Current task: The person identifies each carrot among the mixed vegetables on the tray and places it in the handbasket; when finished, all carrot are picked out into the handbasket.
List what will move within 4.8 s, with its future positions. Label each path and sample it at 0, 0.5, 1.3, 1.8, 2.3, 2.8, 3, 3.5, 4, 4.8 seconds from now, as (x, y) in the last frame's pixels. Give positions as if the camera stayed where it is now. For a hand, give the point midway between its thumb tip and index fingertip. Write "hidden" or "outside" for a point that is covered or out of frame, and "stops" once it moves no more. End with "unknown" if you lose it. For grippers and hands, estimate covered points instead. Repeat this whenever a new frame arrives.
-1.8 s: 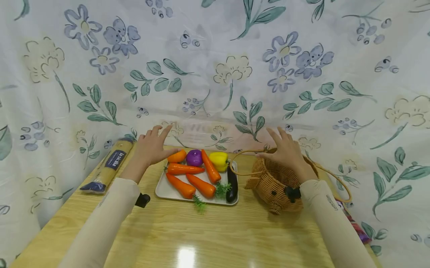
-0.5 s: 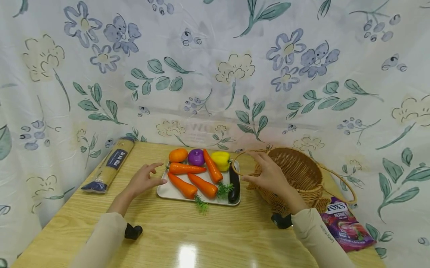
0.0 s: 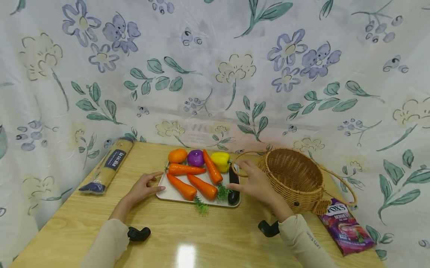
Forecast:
orange carrot with green leaves: (183, 188) (183, 188) (181, 186) (184, 185) (206, 177) (228, 169) (239, 164) (264, 159) (282, 157) (294, 159)
right hand: (225, 173) (202, 184) (179, 190) (183, 188) (206, 180) (229, 171) (242, 166) (267, 161) (286, 159) (297, 159)

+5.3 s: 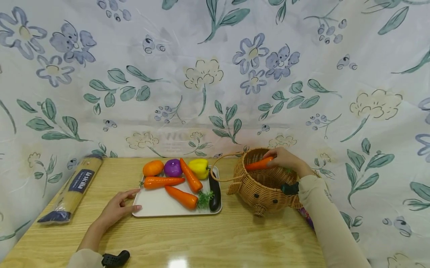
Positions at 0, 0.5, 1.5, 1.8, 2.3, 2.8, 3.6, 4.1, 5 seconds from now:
orange carrot with green leaves: (260, 165) (259, 164) (258, 172) (258, 174) (263, 179) stops
right hand: (260, 162) (258, 161) (259, 176) (260, 176) (258, 173) (251, 160) (203, 181) (182, 196) (176, 202)

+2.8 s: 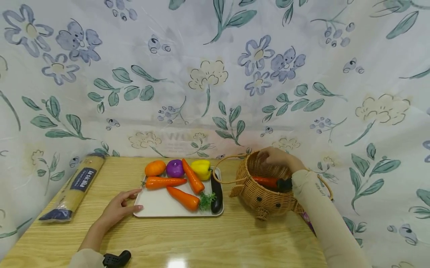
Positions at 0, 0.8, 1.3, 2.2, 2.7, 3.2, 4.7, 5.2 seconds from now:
orange carrot with green leaves: (185, 199) (185, 199) (185, 199) (181, 197) (179, 197) (179, 193) (195, 185) (201, 179)
right hand: (254, 162) (206, 183) (184, 197) (178, 203) (177, 202) (176, 198) (192, 189) (200, 183)

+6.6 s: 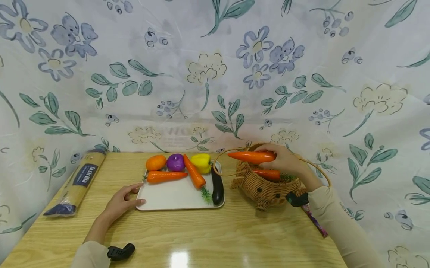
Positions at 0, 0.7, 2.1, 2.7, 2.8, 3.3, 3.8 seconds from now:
orange carrot with green leaves: (254, 156) (268, 153) (261, 160) (261, 163) (262, 164) (265, 171) (265, 171)
right hand: (253, 160) (269, 155) (259, 163) (259, 165) (259, 165) (258, 165) (254, 157)

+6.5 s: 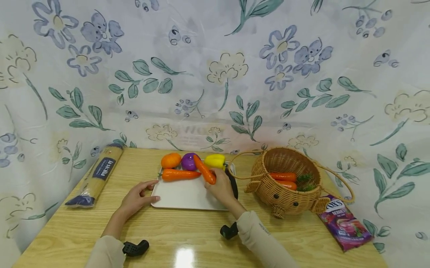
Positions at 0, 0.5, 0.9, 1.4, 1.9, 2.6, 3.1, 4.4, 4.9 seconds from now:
orange carrot with green leaves: (206, 170) (202, 173) (211, 174) (229, 171) (253, 161) (286, 155) (288, 158) (280, 168) (280, 168)
right hand: (203, 177) (201, 179) (209, 178) (228, 174) (252, 165) (288, 156) (289, 159) (277, 169) (277, 168)

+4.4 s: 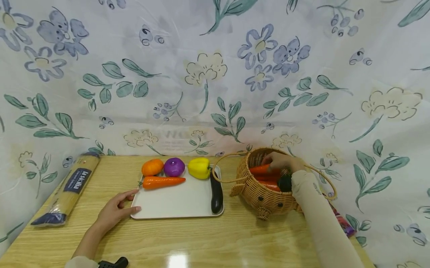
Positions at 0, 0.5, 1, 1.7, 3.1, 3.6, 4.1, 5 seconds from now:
orange carrot with short stem: (162, 182) (162, 182) (162, 182) (162, 182) (169, 189) (180, 194) (184, 194) (191, 191)
right hand: (261, 170) (262, 169) (256, 161) (210, 166) (144, 200) (161, 205) (168, 201) (186, 196)

